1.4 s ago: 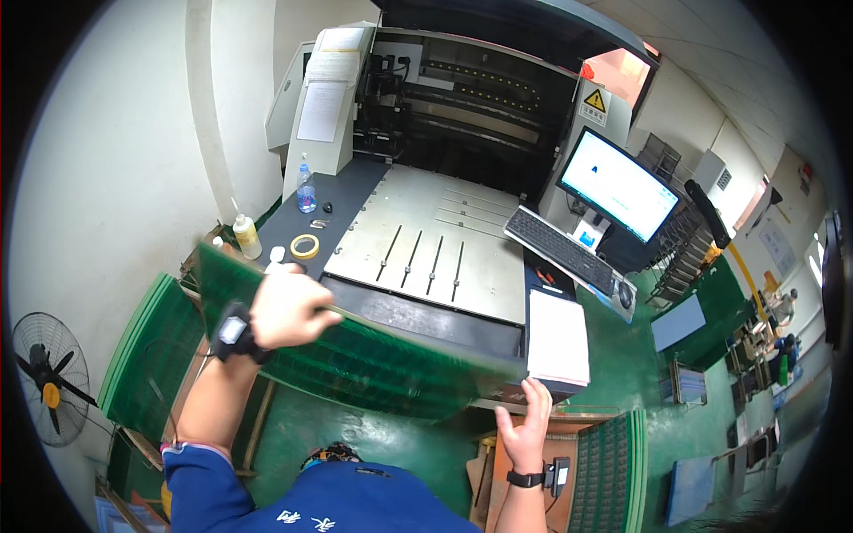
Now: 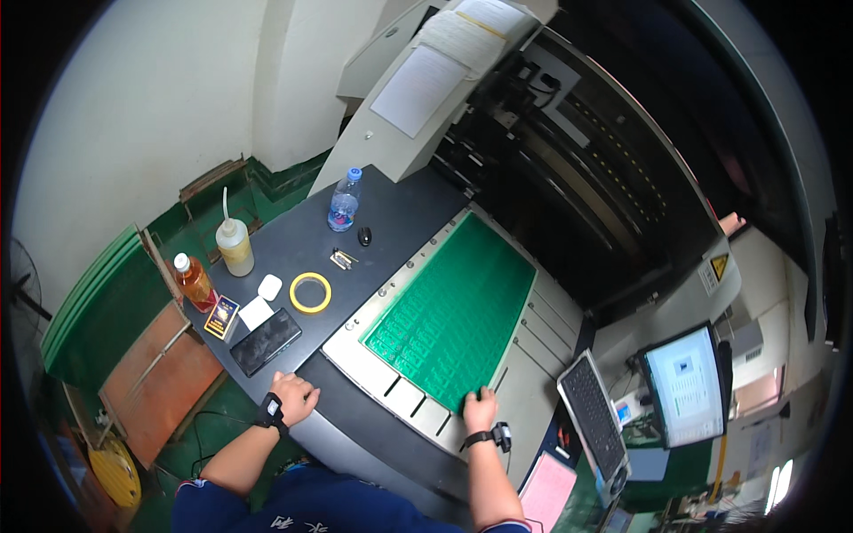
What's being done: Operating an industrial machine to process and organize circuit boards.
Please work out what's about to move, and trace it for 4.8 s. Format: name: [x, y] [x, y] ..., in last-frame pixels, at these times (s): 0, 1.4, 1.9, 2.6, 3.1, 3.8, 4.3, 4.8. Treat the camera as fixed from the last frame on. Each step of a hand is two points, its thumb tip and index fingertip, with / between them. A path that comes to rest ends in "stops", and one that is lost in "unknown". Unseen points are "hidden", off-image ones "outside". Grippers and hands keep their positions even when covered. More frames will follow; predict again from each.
green circuit board panel: [457, 309] [475, 306] stops
amber tea bottle with red label: [196, 285] [196, 285] [196, 285] [203, 275] [158, 246] outside outside outside
white bottle cap: [181, 261] [181, 261] [181, 261] [193, 254] [149, 223] outside hidden hidden
left hand: [316, 393]/[308, 397] [306, 388]/[296, 394] [312, 387]/[304, 390] [211, 278]/[189, 259] [170, 237]/[153, 222] outside outside outside
right hand: [473, 394]/[482, 388] [450, 443]/[455, 432] [456, 463]/[457, 452] [458, 464]/[458, 454] [449, 486]/[451, 477] outside outside outside

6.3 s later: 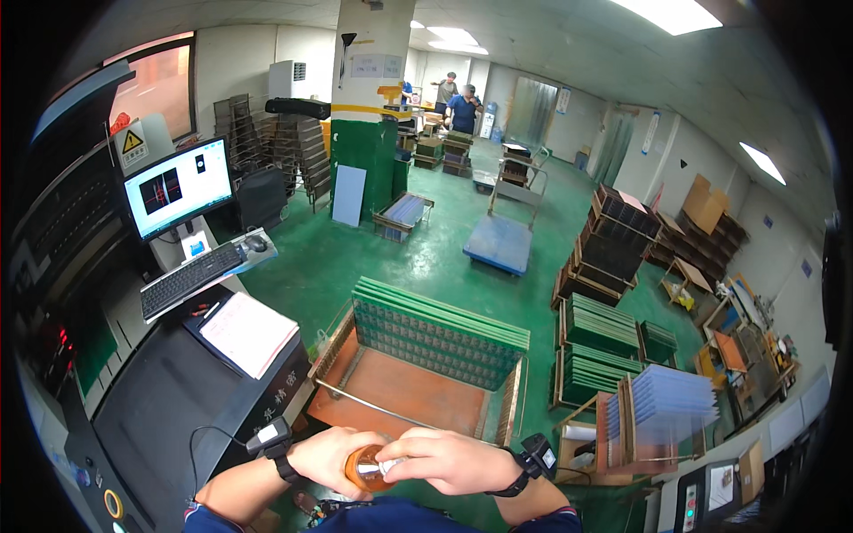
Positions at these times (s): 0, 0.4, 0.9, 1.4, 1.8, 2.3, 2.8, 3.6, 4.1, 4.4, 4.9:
amber tea bottle with red label: [357, 469] [369, 473] [375, 454] [387, 457] [422, 472] [450, 458] [421, 448] [400, 428] [407, 425] [404, 421] [396, 414]
white bottle cap: [386, 468] [403, 476] [466, 449] hidden hidden hidden hidden hidden hidden hidden hidden
left hand: [369, 498]/[386, 455] [369, 505]/[406, 471] [378, 489]/[407, 443] [400, 494]/[431, 425] [432, 499]/[475, 452] [469, 475]/[496, 457] [442, 456]/[466, 452] [428, 434]/[445, 433] [432, 433]/[455, 431] [430, 425]/[452, 427] [424, 416]/[445, 422]
right hand: [415, 471]/[391, 470] [426, 488]/[413, 490] [473, 461]/[466, 458] [465, 513]/[467, 510] [488, 530]/[489, 525] [480, 510]/[481, 508] [484, 521]/[485, 517] stops

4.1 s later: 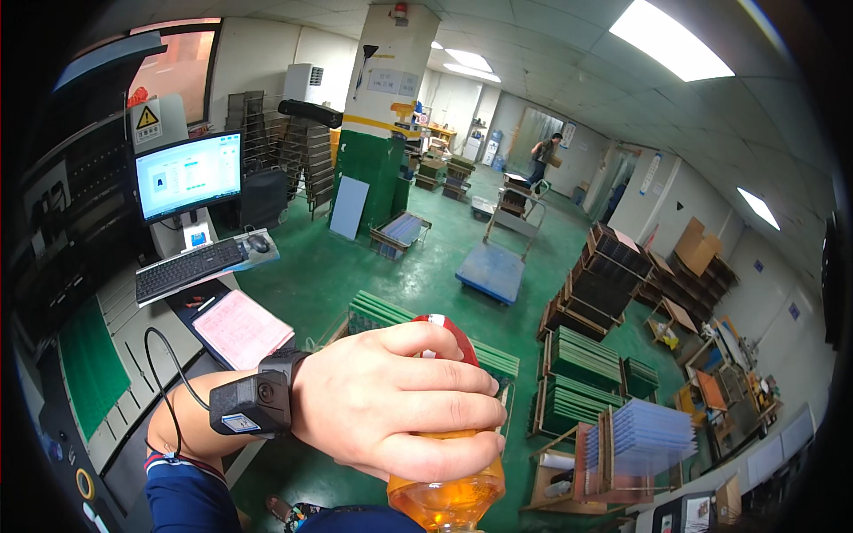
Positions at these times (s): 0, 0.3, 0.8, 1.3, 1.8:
amber tea bottle with red label: [445, 437] [444, 434] [437, 427] [426, 429] [441, 426]
left hand: [466, 445]/[490, 442] [465, 438]/[489, 438] [460, 430]/[484, 434] [450, 432]/[475, 435] [464, 429]/[489, 431]

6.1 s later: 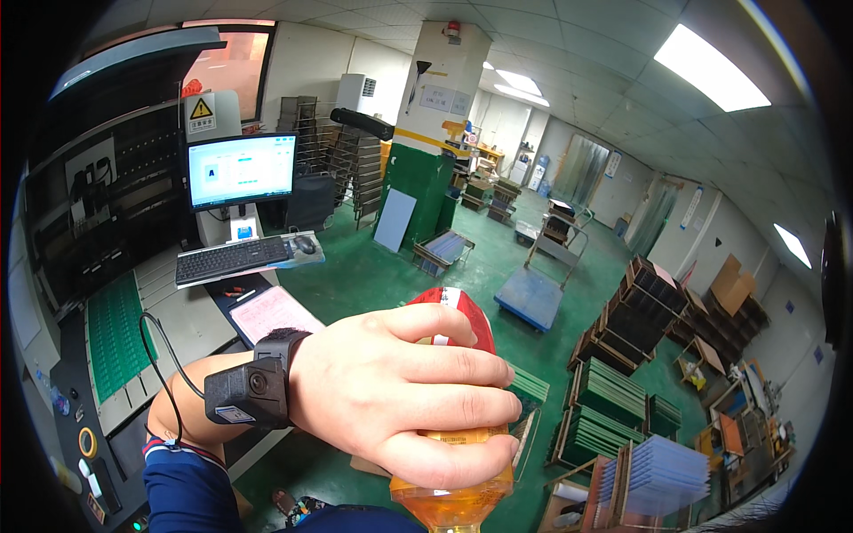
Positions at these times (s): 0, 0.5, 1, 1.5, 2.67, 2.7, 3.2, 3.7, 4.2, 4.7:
amber tea bottle with red label: [452, 429] [449, 429] [446, 420] [434, 420] [335, 493] [335, 489] [339, 489] [322, 486] [254, 464] [179, 434]
white bottle cap: hidden hidden hidden hidden [368, 486] [365, 484] [367, 484] [350, 479] [271, 445] [182, 412]
left hand: [474, 435]/[500, 442] [471, 435]/[499, 444] [471, 425]/[497, 435] [458, 426]/[485, 436] [347, 509]/[353, 476] [346, 511]/[352, 478] [348, 508]/[356, 476] [326, 500]/[329, 471] [262, 477]/[255, 448] [188, 447]/[181, 423]
right hand: outside outside outside outside [373, 491]/[363, 473] [370, 492]/[359, 473] [365, 483]/[367, 472] [349, 470]/[352, 464] [276, 457]/[261, 439] [183, 418]/[177, 409]

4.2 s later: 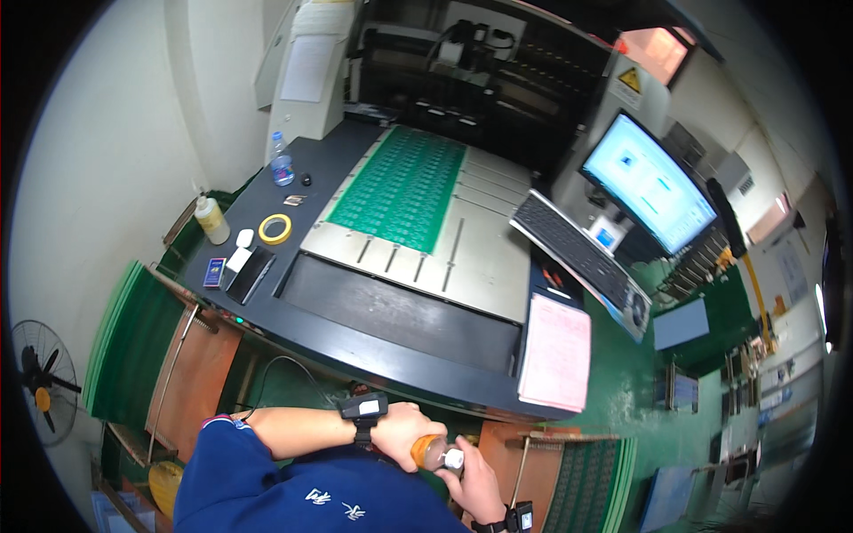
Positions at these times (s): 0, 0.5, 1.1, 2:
amber tea bottle with red label: [421, 449] [388, 355] [384, 321] [245, 208]
white bottle cap: [454, 458] [417, 354] [421, 315] [236, 189]
left hand: [413, 466]/[438, 440] [384, 376]/[402, 349] [387, 331]/[396, 303] [257, 199]/[236, 195]
right hand: [445, 469]/[454, 446] [411, 359]/[414, 344] [417, 313]/[427, 316] [439, 361]/[445, 370]

